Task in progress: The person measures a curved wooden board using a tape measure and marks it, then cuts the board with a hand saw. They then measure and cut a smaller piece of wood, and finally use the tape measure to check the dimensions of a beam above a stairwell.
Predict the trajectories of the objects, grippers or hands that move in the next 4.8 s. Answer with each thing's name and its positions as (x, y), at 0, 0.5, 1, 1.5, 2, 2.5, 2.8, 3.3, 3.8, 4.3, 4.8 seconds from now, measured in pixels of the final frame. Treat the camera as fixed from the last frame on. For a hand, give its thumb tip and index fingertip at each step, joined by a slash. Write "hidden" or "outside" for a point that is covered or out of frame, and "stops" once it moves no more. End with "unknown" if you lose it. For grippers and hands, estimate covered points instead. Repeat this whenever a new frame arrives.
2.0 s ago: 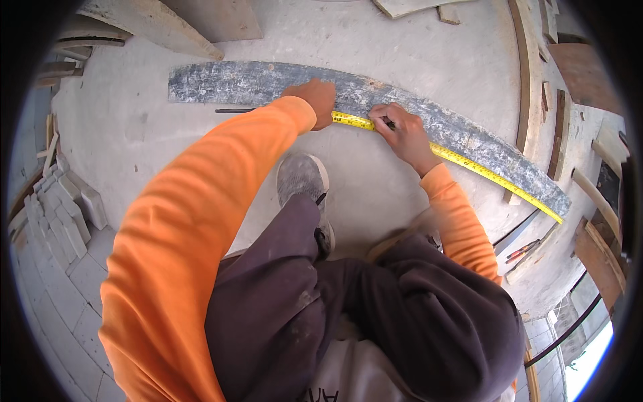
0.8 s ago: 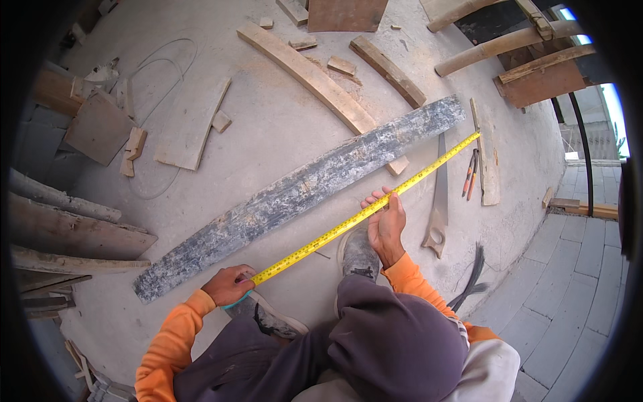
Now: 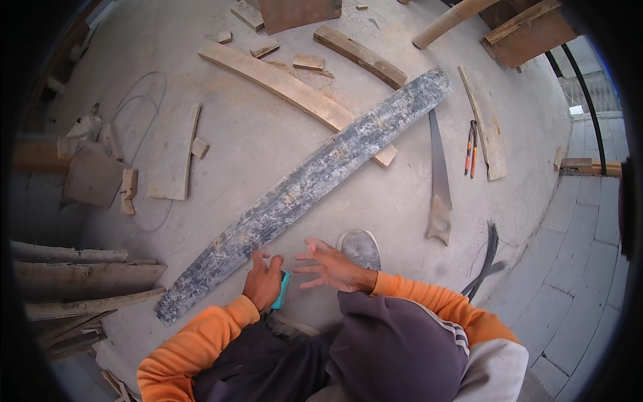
grey paint-stained board: (306, 183) (306, 183) (286, 207) (272, 217) (258, 229) (286, 164) (302, 140) (288, 147) (299, 138) stops
teal and pink tape measure with yellow blade: (279, 289) (425, 228) (443, 236) (457, 243) (468, 248) stops
long pale wooden plank: (296, 90) (296, 90) (296, 90) (290, 84) (268, 106) (232, 128) (228, 136) stops
hand saw with wooden handle: (440, 186) (440, 186) (440, 186) (440, 186) (440, 186) (440, 186) (440, 186) (441, 177) (356, 158) (319, 168) (310, 169)
left hand: (282, 269)/(271, 254) (279, 236)/(262, 215) (215, 295)/(197, 255) (217, 289)/(196, 254) (228, 290)/(202, 250) (253, 223)/(228, 180) (263, 199)/(241, 159) (271, 189)/(251, 151) (273, 154)/(259, 138) (279, 151)/(265, 141) (277, 143)/(267, 140)
right hand: (306, 247)/(300, 244) (427, 204)/(425, 197) (452, 209)/(465, 194) (382, 159)/(400, 138) (346, 199)/(361, 172) (295, 222)/(304, 188) (372, 197)/(392, 178) (443, 226)/(446, 228) (399, 239)/(397, 235) (353, 222)/(357, 218) (343, 213)/(346, 199)

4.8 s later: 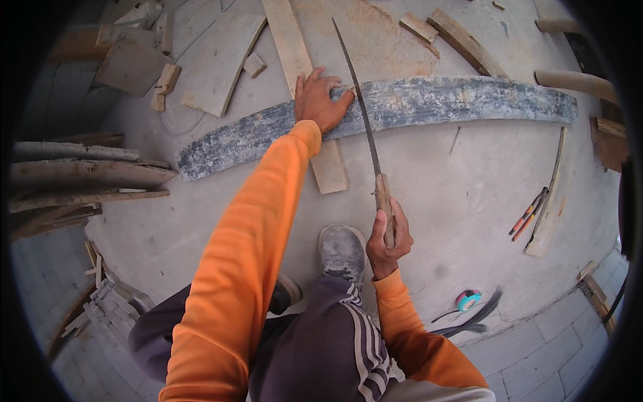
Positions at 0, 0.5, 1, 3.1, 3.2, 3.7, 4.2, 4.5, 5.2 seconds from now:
hand saw with wooden handle: (373, 149) (372, 154) (371, 155) (369, 147) (369, 134) (369, 145) (367, 128) (369, 143) (370, 155)
right hand: (382, 211)/(393, 199) (376, 216)/(390, 202) (376, 220)/(389, 205) (377, 207)/(388, 192) (376, 198)/(389, 183) (374, 204)/(388, 188) (373, 191)/(387, 174) (376, 203)/(387, 187) (377, 213)/(390, 198)

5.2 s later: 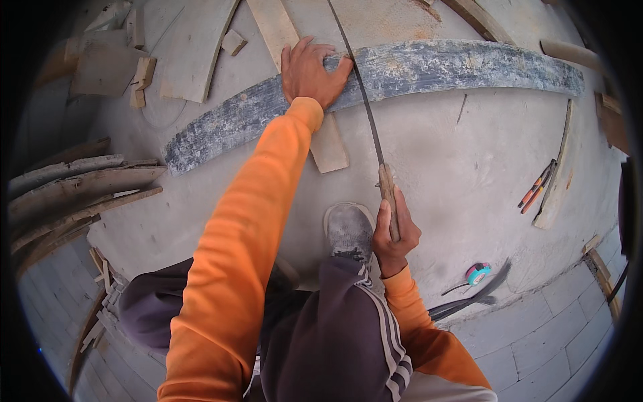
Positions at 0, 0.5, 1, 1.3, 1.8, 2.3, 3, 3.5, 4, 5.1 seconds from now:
grey paint-stained board: (374, 72) (374, 69) (364, 74) (369, 62) (370, 60) (368, 61) (367, 85) (366, 92) (366, 97) (361, 94)
hand saw with wooden handle: (373, 129) (368, 102) (379, 111) (385, 107) (376, 112) (372, 105) (369, 112) (372, 115) (370, 108) (367, 105)
left hand: (348, 60)/(335, 53) (349, 60)/(333, 51) (296, 111)/(266, 82) (291, 98)/(265, 65) (283, 94)/(277, 58) (286, 95)/(275, 61) (300, 125)/(276, 92) (301, 121)/(281, 92) stops
right hand: (383, 191)/(397, 174) (382, 171)/(393, 153) (394, 183)/(406, 165) (392, 189)/(406, 170) (385, 185)/(400, 167) (382, 177)/(393, 158) (388, 183)/(397, 164) (388, 188)/(400, 166) (383, 178)/(393, 159) (383, 178)/(395, 158)

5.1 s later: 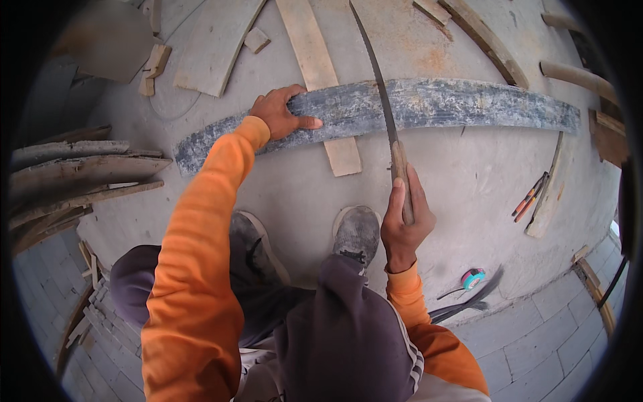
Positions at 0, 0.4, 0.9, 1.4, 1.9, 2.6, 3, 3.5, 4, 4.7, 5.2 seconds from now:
grey paint-stained board: (378, 107) (376, 108) (381, 106) (389, 106) (389, 105) (386, 116) stops
hand saw with wooden handle: (389, 119) (390, 128) (390, 128) (390, 142) (390, 122) (389, 133) (388, 140) (386, 132) (388, 157) (386, 138) (386, 164)
left hand: (321, 127)/(304, 98) (321, 127)/(303, 98) (356, 98)/(347, 74) (371, 83)/(362, 86) (373, 84)/(363, 87) (367, 83)/(363, 83) (368, 97)/(368, 91) stops
right hand: (399, 187)/(411, 169) (398, 195)/(410, 177) (396, 194)/(409, 177) (396, 209)/(408, 190) (393, 192)/(408, 172) (393, 201)/(408, 183) (391, 208)/(407, 190) (391, 199)/(406, 179) (392, 221)/(406, 203) (389, 205)/(404, 185) (392, 230)/(404, 213)

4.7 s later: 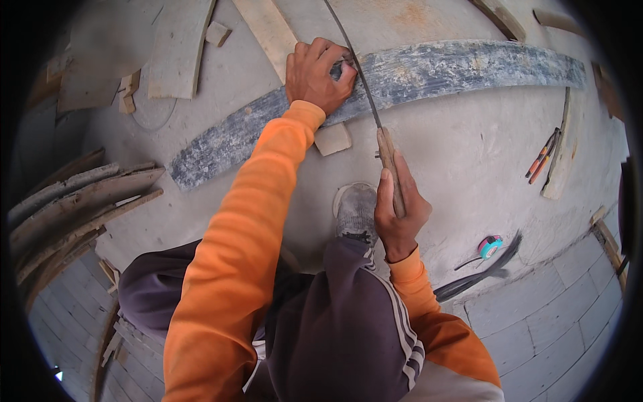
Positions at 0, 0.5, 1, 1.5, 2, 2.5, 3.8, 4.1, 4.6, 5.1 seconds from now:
grey paint-stained board: (376, 80) (374, 82) (376, 81) (377, 79) (376, 79) (373, 79) (393, 69) (385, 63) (359, 70) (358, 70)
hand saw with wooden handle: (373, 106) (378, 134) (379, 131) (372, 104) (378, 127) (380, 138) (356, 79) (366, 91) (367, 75) (366, 72)
left hand: (346, 65)/(346, 59) (344, 66)/(345, 59) (345, 66)/(345, 59) (345, 65)/(346, 57) (343, 63)/(344, 56) (344, 64)/(344, 55) (273, 116)/(237, 110) (279, 108)/(243, 107) (287, 127)/(261, 88) (288, 126)/(275, 81)
right hand: (387, 179)/(401, 156) (394, 207)/(404, 186) (393, 208)/(404, 187) (388, 181)/(401, 158) (390, 200)/(402, 180) (391, 204)/(401, 183) (371, 160)/(389, 141) (378, 157)/(394, 138) (387, 144)/(398, 122) (393, 138)/(401, 115)

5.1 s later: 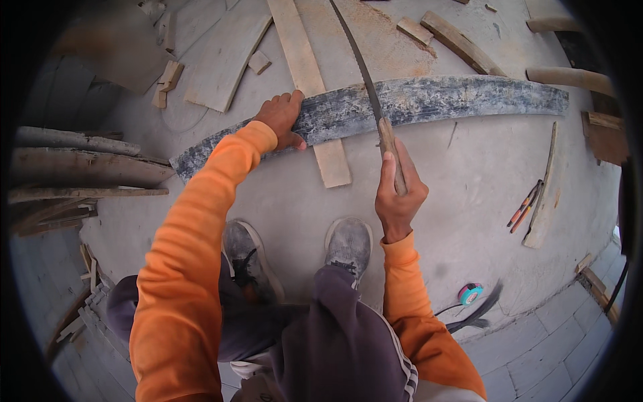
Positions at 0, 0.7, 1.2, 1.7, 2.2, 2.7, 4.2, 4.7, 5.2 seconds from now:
hand saw with wooden handle: (374, 100) (381, 142) (379, 124) (376, 108) (375, 110) (375, 103) (382, 165) (388, 186) (392, 182)
left hand: (300, 145)/(299, 104) (305, 139)/(297, 103) (307, 136)/(300, 103) (307, 136)/(300, 104) (304, 138)/(298, 105) (305, 138)/(297, 106) (302, 140)/(286, 111) (300, 141)/(285, 112) (304, 140)/(293, 109)
right hand: (388, 156)/(396, 138) (393, 209)/(402, 191) (395, 192)/(404, 174) (394, 174)/(399, 156) (392, 177)/(401, 158) (387, 172)/(396, 151) (392, 228)/(403, 209) (396, 248)/(405, 230) (401, 245)/(411, 226)

